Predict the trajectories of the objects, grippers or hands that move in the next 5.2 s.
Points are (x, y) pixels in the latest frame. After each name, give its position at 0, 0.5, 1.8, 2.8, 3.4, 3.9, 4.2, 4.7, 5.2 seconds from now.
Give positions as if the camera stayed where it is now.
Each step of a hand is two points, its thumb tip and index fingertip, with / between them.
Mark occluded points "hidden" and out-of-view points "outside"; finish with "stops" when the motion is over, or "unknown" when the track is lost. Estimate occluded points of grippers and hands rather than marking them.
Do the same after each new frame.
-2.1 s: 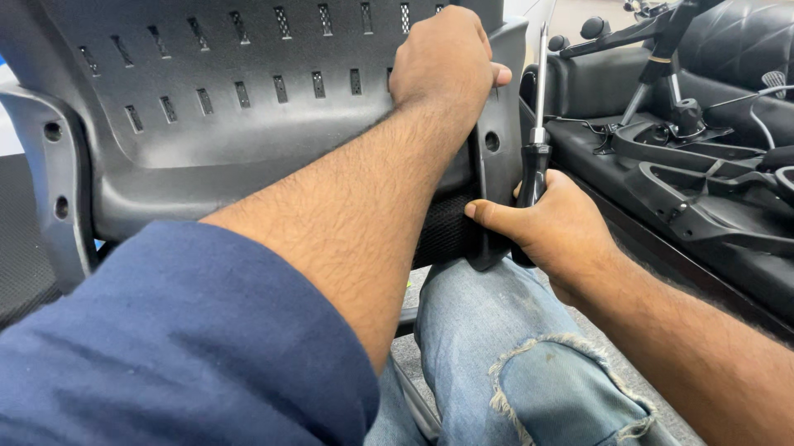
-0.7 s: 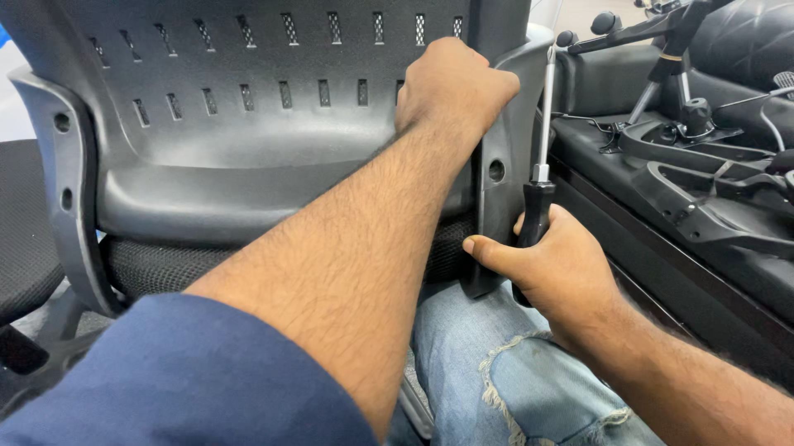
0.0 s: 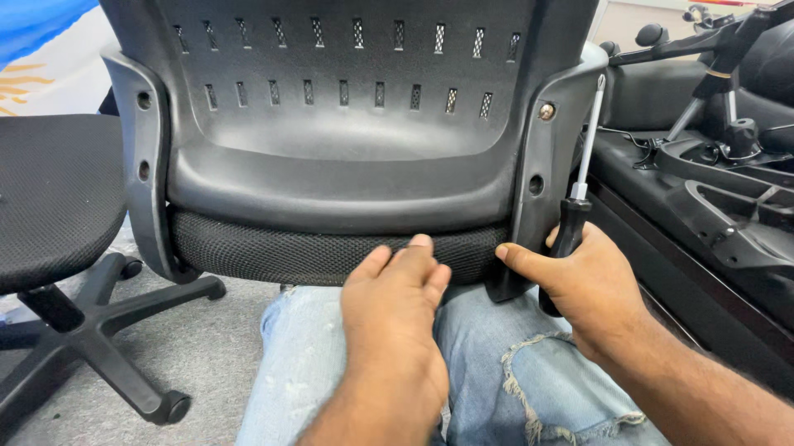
black-handled screwdriver: (577, 202) (557, 200) (560, 215) (569, 217) (625, 188) (605, 178) (602, 167) (589, 165) (601, 131)
brass-colored screw: (547, 111) (547, 111) (547, 111) (547, 111) (547, 111) (547, 111) (547, 111) (530, 111) (533, 103)
left hand: (422, 238)/(396, 247) (433, 214)/(422, 228) (518, 196)/(521, 219) (519, 199)/(481, 221) (538, 207)/(506, 216) stops
right hand: (504, 249)/(541, 250) (477, 254)/(517, 236) (502, 250)/(526, 239) (488, 262)/(499, 257) (570, 227)/(603, 235) (624, 232)/(633, 179) (620, 215)/(633, 162) (618, 216)/(626, 174) (656, 174)/(663, 122)

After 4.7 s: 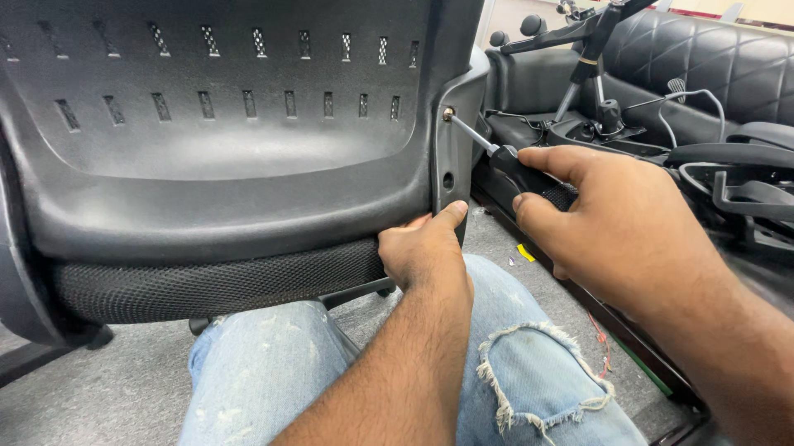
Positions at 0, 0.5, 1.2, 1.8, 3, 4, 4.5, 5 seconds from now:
black-handled screwdriver: (506, 161) (515, 129) (511, 126) (498, 127) (500, 112) (509, 107) (503, 109) (496, 134)
brass-colored screw: (448, 114) (452, 109) (451, 107) (450, 111) (448, 107) (465, 101) stops
right hand: (535, 211)/(538, 168) (567, 171)/(568, 120) (542, 171)/(541, 109) (536, 163)/(532, 111) (528, 118)/(556, 100) (565, 143)/(557, 76) (517, 143)/(573, 70) (498, 156)/(563, 158)

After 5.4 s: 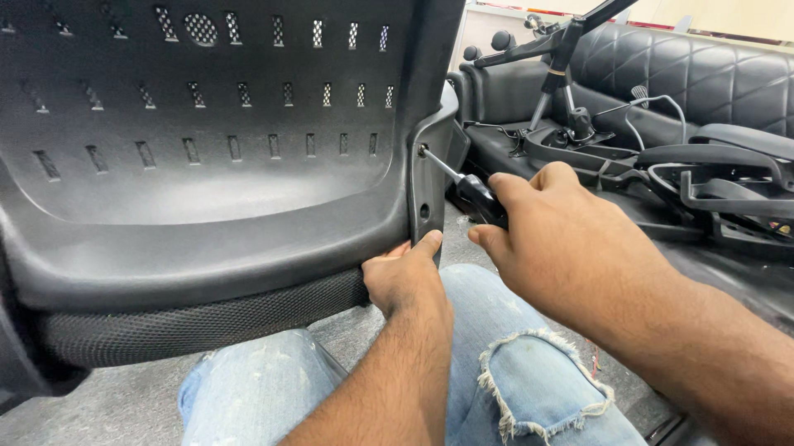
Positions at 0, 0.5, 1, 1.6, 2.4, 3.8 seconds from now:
black-handled screwdriver: (473, 190) (463, 184) (459, 179) (464, 172) (466, 169) (471, 168)
right hand: (473, 230)/(503, 188) (487, 169)/(467, 186) (467, 191)/(472, 196) (482, 203)/(481, 166) (479, 207)/(482, 162) (496, 152)/(482, 167)

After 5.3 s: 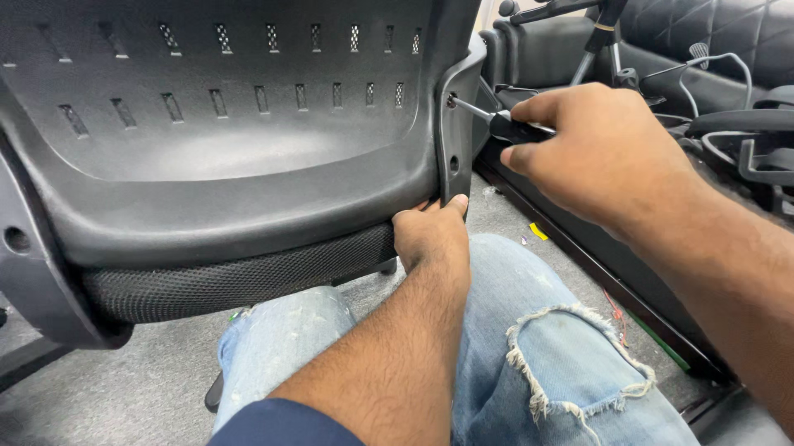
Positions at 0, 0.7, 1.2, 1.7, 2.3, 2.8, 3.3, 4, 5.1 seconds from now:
black-handled screwdriver: (504, 125) (516, 123) (511, 118) (502, 128) (503, 104) (501, 116) (506, 124) (504, 126) (499, 141)
left hand: (460, 203)/(450, 208) (463, 203)/(449, 203) (462, 203)/(454, 202) (449, 187)/(443, 193) (447, 194)/(441, 204) (444, 201)/(435, 207) (453, 200)/(434, 202) (454, 201)/(428, 213) (453, 199)/(422, 207)
right hand: (533, 156)/(538, 114) (542, 165)/(543, 112) (550, 99)/(538, 122) (514, 168)/(518, 137) (533, 87)/(517, 112) (520, 165)/(521, 125) (551, 123)/(520, 154) (554, 124)/(520, 150) (502, 179)/(518, 168)

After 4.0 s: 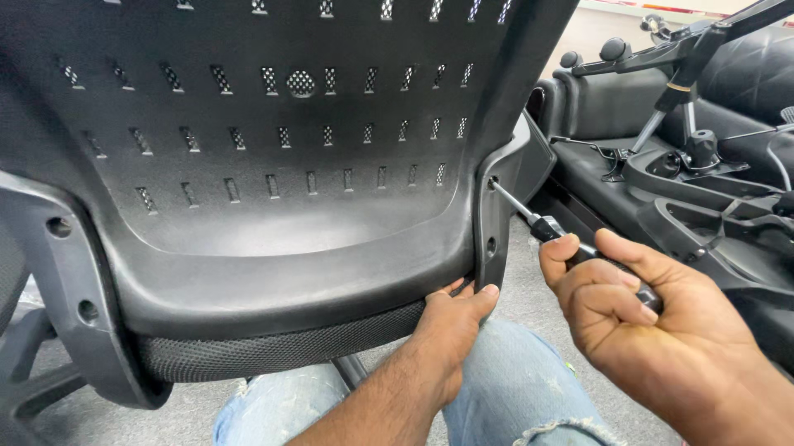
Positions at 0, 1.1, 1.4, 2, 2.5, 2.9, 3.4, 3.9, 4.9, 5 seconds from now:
right hand: (604, 238)/(565, 257) (543, 284)/(561, 268) (588, 232)/(534, 252) (544, 300)/(582, 243) (597, 239)/(563, 250) (569, 244)/(562, 251) (592, 248)/(540, 255) (564, 259)/(580, 258) (573, 244)/(555, 254) (607, 234)/(565, 252)

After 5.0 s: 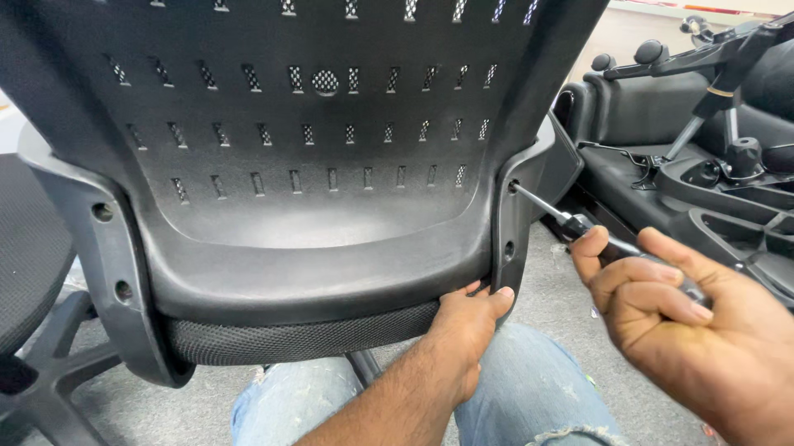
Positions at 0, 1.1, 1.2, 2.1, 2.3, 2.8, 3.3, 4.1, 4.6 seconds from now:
black-handled screwdriver: (578, 228) (572, 239) (571, 242) (581, 232) (576, 230) (579, 230) (570, 232) (565, 240) (576, 226)
right hand: (634, 240)/(590, 256) (630, 250)/(589, 255) (603, 260)/(582, 263) (592, 256)/(599, 240) (596, 297)/(613, 242) (605, 250)/(588, 248) (599, 251)/(574, 245) (571, 313)/(592, 250) (625, 247)/(584, 237)

